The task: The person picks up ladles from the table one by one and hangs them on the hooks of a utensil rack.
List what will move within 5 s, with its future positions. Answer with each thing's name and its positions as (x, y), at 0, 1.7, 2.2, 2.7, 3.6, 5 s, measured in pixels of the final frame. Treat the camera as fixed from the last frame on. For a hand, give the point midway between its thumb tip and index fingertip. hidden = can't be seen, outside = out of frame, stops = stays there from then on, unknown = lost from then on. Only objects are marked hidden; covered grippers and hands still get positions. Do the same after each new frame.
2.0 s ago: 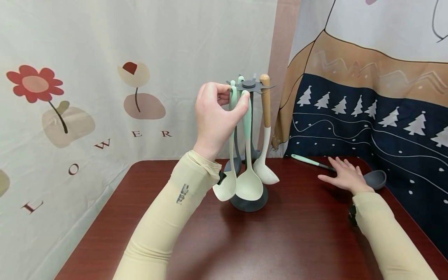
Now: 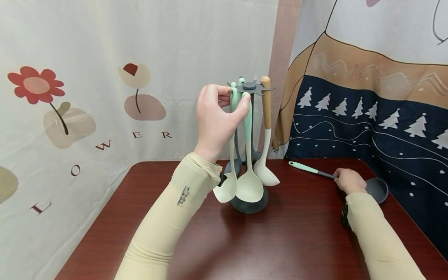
gray ladle with mint green handle: (333, 177) (321, 166) (314, 158) (307, 151) (297, 142) (276, 148)
right hand: (331, 180) (314, 168) (308, 162) (299, 156) (287, 149) (268, 158)

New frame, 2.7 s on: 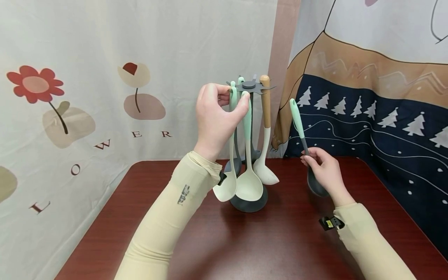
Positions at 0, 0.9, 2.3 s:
gray ladle with mint green handle: (306, 149) (296, 141) (275, 147)
right hand: (299, 155) (287, 148) (267, 157)

